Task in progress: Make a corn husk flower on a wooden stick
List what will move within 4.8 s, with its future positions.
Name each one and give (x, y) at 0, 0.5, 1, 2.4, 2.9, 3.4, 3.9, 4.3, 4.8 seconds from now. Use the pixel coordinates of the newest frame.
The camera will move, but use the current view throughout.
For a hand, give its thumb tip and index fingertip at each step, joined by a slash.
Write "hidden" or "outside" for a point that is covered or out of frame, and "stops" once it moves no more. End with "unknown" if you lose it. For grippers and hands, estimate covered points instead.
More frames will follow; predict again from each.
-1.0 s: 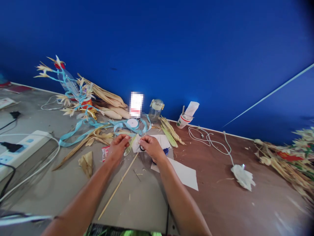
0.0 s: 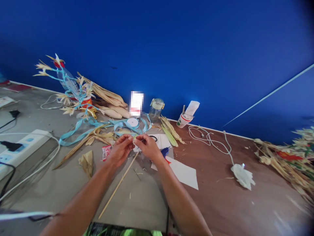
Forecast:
left hand: (133, 138)/(131, 138) (134, 140)/(132, 141) (131, 138)/(130, 140) (136, 142)/(134, 143) (130, 137)/(128, 137) (134, 140)/(133, 142) stops
right hand: (135, 140)/(136, 140) (139, 138)/(140, 141) (142, 133)/(139, 137) (141, 139)/(143, 140) (145, 136)/(145, 138) (132, 139)/(137, 142) (136, 138)/(137, 140) (137, 136)/(139, 140) (135, 135)/(137, 140)

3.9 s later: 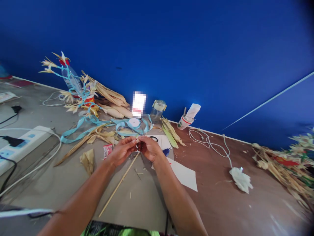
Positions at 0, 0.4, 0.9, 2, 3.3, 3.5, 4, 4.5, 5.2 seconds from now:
right hand: (138, 138)/(139, 140) (139, 136)/(141, 140) (138, 135)/(140, 140) (145, 132)/(144, 136) (143, 142)/(143, 139) (147, 136)/(146, 137) (138, 141)/(140, 140) (146, 136)/(147, 137) (139, 141)/(140, 140)

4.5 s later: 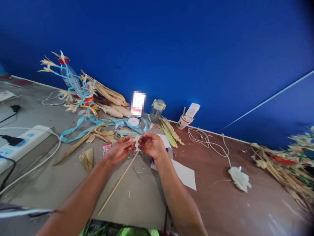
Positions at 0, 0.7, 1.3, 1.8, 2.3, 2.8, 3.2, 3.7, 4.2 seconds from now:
left hand: (135, 140)/(132, 143) (134, 139)/(133, 140) (134, 140)/(134, 140) (135, 140)/(134, 140) (132, 136)/(133, 136) (137, 142)/(135, 143) (137, 141)/(136, 144) (135, 140)/(134, 142) (132, 137)/(130, 139)
right hand: (145, 135)/(146, 136) (138, 140)/(140, 139) (138, 139)/(141, 139) (138, 140)/(141, 138) (138, 143)/(139, 141) (136, 146)/(136, 145) (136, 146)/(136, 146) (137, 146)/(138, 145) (142, 137)/(142, 139)

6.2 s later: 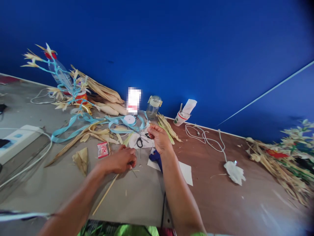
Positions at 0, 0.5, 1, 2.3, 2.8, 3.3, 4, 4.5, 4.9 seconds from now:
small pale corn husk piece: (148, 127) (146, 128) (137, 132) (133, 134) (132, 135) (128, 136) (128, 135) (134, 137) (134, 138)
short thin wire: (134, 172) (131, 141) (133, 136) (132, 137) (131, 138) (132, 135) hidden hidden hidden
left hand: (130, 167)/(132, 169) (133, 144)/(131, 146) (135, 141)/(130, 142) (133, 138)/(130, 136) (133, 138)/(130, 134) (127, 134)/(124, 134) (129, 137)/(128, 136) (136, 148)/(137, 144) (136, 149)/(135, 147)
right hand: (148, 129)/(149, 130) (147, 129)/(148, 130) (140, 129)/(141, 131) (134, 136)/(139, 130) (134, 136)/(138, 130) (138, 136)/(136, 135) (136, 138)/(134, 138) (142, 142)/(132, 135) (138, 144)/(131, 135)

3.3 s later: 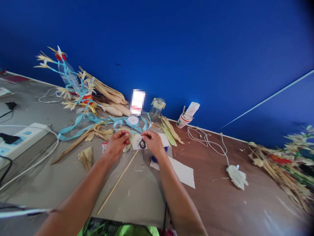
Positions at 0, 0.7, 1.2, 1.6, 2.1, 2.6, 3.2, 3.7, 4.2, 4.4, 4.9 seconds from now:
small pale corn husk piece: (132, 136) (132, 135) (139, 137) stops
left hand: (132, 134)/(129, 134) (134, 137)/(133, 136) (141, 148)/(141, 144) (141, 149)/(139, 147) (141, 149)/(139, 147) (141, 143)/(140, 140) (141, 143)/(141, 141) (141, 144)/(139, 143) (141, 144)/(141, 141) stops
right hand: (142, 137)/(140, 136) (140, 138)/(137, 139) (146, 143)/(137, 135) (143, 144)/(135, 135) (144, 143)/(143, 143) (144, 136)/(145, 136) (139, 139)/(142, 138) (142, 137)/(142, 138) stops

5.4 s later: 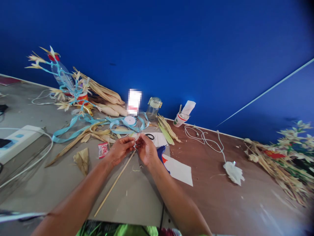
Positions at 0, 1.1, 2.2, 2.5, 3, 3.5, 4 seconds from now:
right hand: (142, 134)/(140, 136) (136, 170)/(135, 174) (137, 135)/(136, 138) (138, 136)/(137, 139) (138, 136)/(137, 139) (142, 131)/(141, 133) (136, 137)/(138, 139)

